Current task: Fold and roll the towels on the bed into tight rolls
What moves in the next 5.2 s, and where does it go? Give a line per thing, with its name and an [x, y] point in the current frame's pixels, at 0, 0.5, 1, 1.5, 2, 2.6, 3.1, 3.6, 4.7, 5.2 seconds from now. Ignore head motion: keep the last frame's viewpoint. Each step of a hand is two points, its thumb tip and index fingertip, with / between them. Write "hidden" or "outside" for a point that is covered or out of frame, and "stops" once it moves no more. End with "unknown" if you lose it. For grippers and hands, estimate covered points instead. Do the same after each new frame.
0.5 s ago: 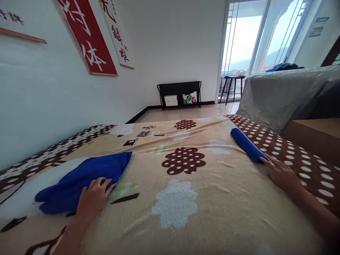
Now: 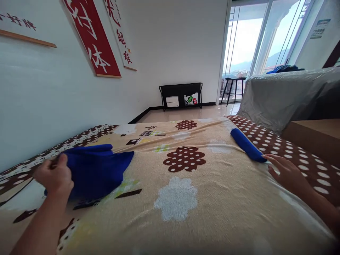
blue towel with white tag: [90, 170] [181, 192] [195, 205] [193, 152] [197, 199] [200, 213] [197, 229] [194, 203] [189, 185] [187, 195]
left hand: [75, 144]/[88, 154] [190, 175]/[190, 177] [203, 199]/[199, 198] [155, 132]/[157, 134] [153, 232]/[148, 237] [123, 206]/[117, 208] [129, 181]/[130, 176] [140, 167]/[135, 169] [136, 162]/[139, 158] [149, 168]/[147, 161]
right hand: [270, 168]/[262, 155] [208, 180]/[204, 185] [203, 200]/[216, 206] [231, 129]/[231, 132] [261, 222]/[257, 218] [284, 205]/[285, 201] [263, 171]/[257, 167] [245, 162]/[245, 161] [237, 153]/[233, 147] [226, 162]/[223, 155]

